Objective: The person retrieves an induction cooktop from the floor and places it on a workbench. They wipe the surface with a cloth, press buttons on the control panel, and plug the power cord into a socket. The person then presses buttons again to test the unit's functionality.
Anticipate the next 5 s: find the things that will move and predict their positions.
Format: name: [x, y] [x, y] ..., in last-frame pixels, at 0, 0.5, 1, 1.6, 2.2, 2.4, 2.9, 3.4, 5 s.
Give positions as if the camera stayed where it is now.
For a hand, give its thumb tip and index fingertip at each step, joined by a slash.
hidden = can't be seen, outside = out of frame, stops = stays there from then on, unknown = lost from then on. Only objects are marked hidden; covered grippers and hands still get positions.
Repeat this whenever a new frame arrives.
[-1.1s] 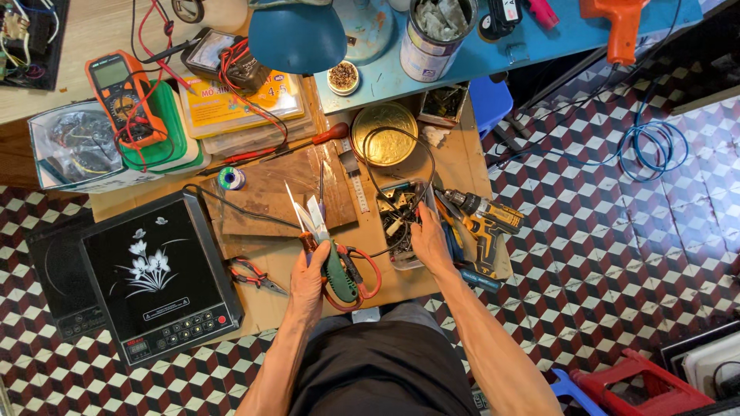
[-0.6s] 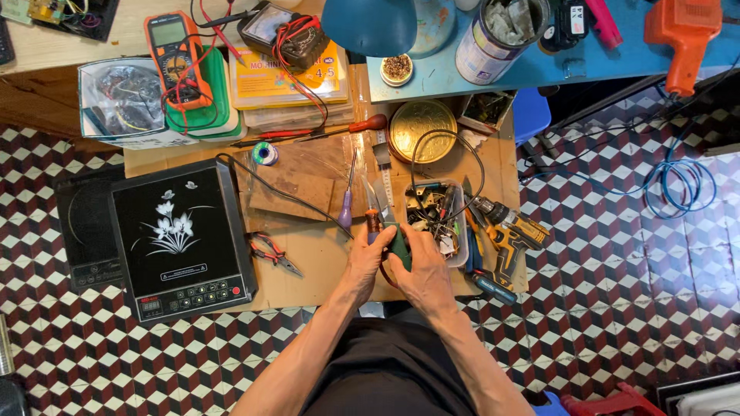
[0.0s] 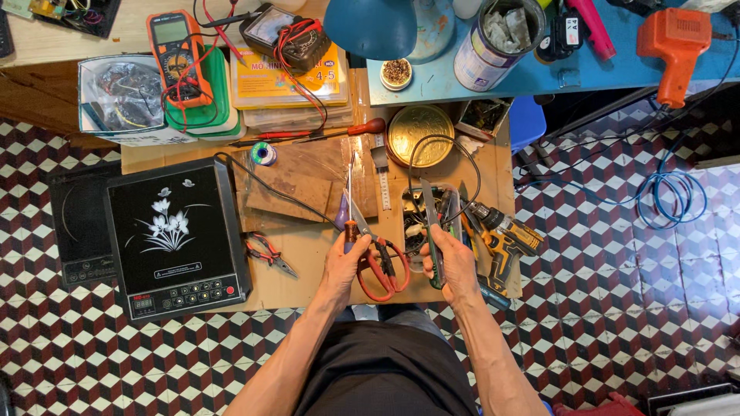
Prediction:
red-handled scissors: [375, 254] [383, 259] [394, 263] [418, 265] [500, 284] [505, 282] [481, 263] [276, 10] hidden
orange-handled screwdriver: [350, 225] [359, 232] [371, 235] [397, 232] [426, 270] [431, 270] [403, 240] [156, 48] hidden
green utility knife: [434, 237] [440, 245] [448, 258] [473, 231] [473, 231] [473, 231] hidden hidden hidden
left hand: [367, 238]/[368, 236] [374, 243]/[374, 243] [385, 246]/[386, 248] [412, 243]/[412, 244] [435, 281]/[425, 278] [435, 290]/[422, 286] [399, 259]/[393, 242] [174, 37]/[160, 30] unknown
right hand: [439, 231]/[426, 241] [441, 246]/[429, 244] [447, 271]/[439, 245] [445, 252]/[438, 247] [517, 277]/[516, 276] [525, 280]/[524, 278] [503, 270]/[496, 250] [295, 1]/outside [270, 72]/[274, 66]

